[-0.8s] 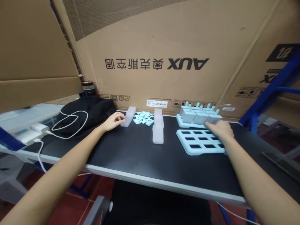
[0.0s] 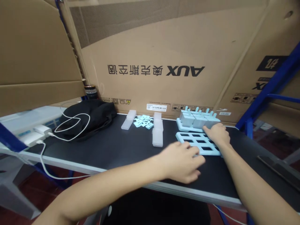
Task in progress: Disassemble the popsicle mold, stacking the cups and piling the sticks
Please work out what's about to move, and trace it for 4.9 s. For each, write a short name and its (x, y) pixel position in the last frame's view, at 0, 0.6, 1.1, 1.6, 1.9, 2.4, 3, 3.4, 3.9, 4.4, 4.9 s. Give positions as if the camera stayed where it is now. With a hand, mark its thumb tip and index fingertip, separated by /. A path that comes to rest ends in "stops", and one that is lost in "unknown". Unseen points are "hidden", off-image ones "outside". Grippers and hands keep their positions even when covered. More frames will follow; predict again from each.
translucent popsicle cup: (212, 124) (212, 121) (158, 114) (151, 115) (147, 115) (143, 114) (131, 119) (127, 122) stops
light blue popsicle stick: (214, 118) (211, 114) (154, 113) (148, 114) (145, 117) (142, 122) hidden hidden hidden hidden hidden
left hand: (198, 169)/(195, 159) (198, 148)/(198, 147) (134, 110)/(133, 111) (130, 120)/(130, 120) (129, 120)/(129, 120) (128, 120)/(129, 119) (127, 119)/(127, 118) (127, 117)/(126, 118) stops
right hand: (202, 125)/(217, 125) (205, 121)/(211, 117) (159, 118)/(161, 111) (147, 119)/(152, 112) (143, 121)/(147, 112) (142, 113)/(141, 111) (132, 115)/(133, 117) (127, 118)/(129, 118) (128, 119)/(129, 119) (191, 99)/(191, 95) unknown

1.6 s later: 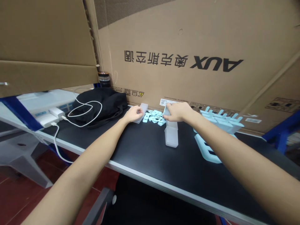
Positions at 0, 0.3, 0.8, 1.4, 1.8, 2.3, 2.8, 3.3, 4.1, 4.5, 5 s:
translucent popsicle cup: (168, 111) (163, 112) (159, 110) (144, 114) (139, 116) stops
translucent popsicle cup: hidden hidden hidden hidden hidden hidden hidden (221, 128) (226, 126) (224, 117) (174, 114)
light blue popsicle stick: (165, 111) (160, 113) (157, 118) hidden hidden hidden hidden hidden hidden hidden hidden
light blue popsicle stick: hidden hidden hidden hidden hidden hidden hidden (224, 121) (231, 120) (222, 108) (169, 113)
left hand: (143, 114)/(142, 114) (142, 114)/(142, 114) (140, 114)/(142, 113) (140, 112)/(140, 112) (140, 110)/(139, 111) stops
right hand: (163, 116)/(169, 108) (158, 117)/(163, 108) (159, 108)/(157, 106) (146, 109)/(147, 112) (140, 112)/(142, 112) (141, 113)/(142, 112) (223, 98)/(223, 93) unknown

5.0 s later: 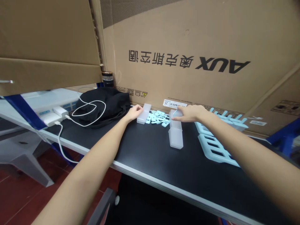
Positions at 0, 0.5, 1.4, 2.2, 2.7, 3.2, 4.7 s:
translucent popsicle cup: (178, 116) (169, 114) (145, 131) (137, 128) stops
translucent popsicle cup: (210, 124) (210, 124) (210, 124) (210, 124) (210, 124) (210, 124) (205, 115)
light blue popsicle stick: (173, 114) (165, 116) hidden hidden hidden hidden hidden
light blue popsicle stick: hidden hidden hidden hidden (212, 114) (212, 114) (200, 111)
right hand: (172, 118)/(179, 110) (164, 119)/(169, 112) (146, 136)/(146, 128) (140, 135)/(140, 133) (142, 133)/(141, 131) unknown

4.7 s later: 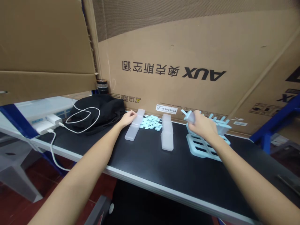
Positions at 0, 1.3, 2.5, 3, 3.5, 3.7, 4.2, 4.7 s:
translucent popsicle cup: (192, 118) (157, 116) (130, 129) stops
translucent popsicle cup: hidden hidden hidden (222, 129) (223, 130) (221, 130) (233, 124) (172, 118)
light blue popsicle stick: (187, 115) (152, 121) hidden hidden hidden hidden hidden hidden
light blue popsicle stick: hidden hidden hidden (224, 124) (225, 124) (224, 124) (236, 118) (168, 117)
left hand: (137, 116)/(136, 117) (136, 116)/(136, 116) (126, 111)/(129, 113) (130, 111)/(130, 112) (131, 111)/(131, 111) (132, 110)/(132, 112) (133, 111)/(132, 112) (135, 113)/(135, 114)
right hand: (191, 122)/(194, 117) (153, 117)/(156, 111) (134, 126)/(137, 124) (197, 108)/(199, 107) (214, 129)/(222, 131) (213, 128)/(222, 132) (222, 122)/(237, 122) (172, 123)/(174, 117)

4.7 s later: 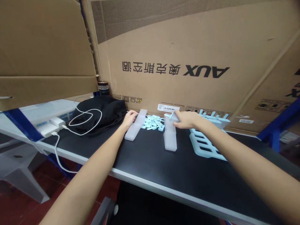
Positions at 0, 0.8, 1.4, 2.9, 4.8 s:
translucent popsicle cup: (175, 117) (168, 115) (191, 121) (173, 114) (169, 118)
light blue popsicle stick: (171, 116) (153, 129) stops
right hand: (174, 123)/(177, 116) (165, 116)/(170, 112) (188, 124)/(192, 121) (171, 111)/(174, 111) (166, 110)/(178, 111)

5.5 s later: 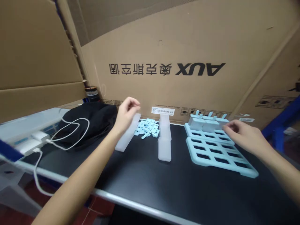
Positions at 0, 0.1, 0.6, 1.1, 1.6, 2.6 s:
translucent popsicle cup: (210, 127) (210, 127) (211, 126) (212, 126) (214, 124) (163, 121)
light blue popsicle stick: (212, 121) (212, 121) (211, 119) (212, 119) (215, 117) (159, 119)
left hand: (140, 110)/(141, 108) (175, 136)/(178, 135) (223, 191)/(225, 183) (221, 188)/(221, 181) (228, 201)/(221, 182) (224, 196)/(217, 180)
right hand: (223, 126)/(226, 128) (227, 130)/(230, 132) (205, 126)/(216, 122) (203, 125)/(211, 128) (204, 124)/(214, 127) (160, 126)/(166, 120)

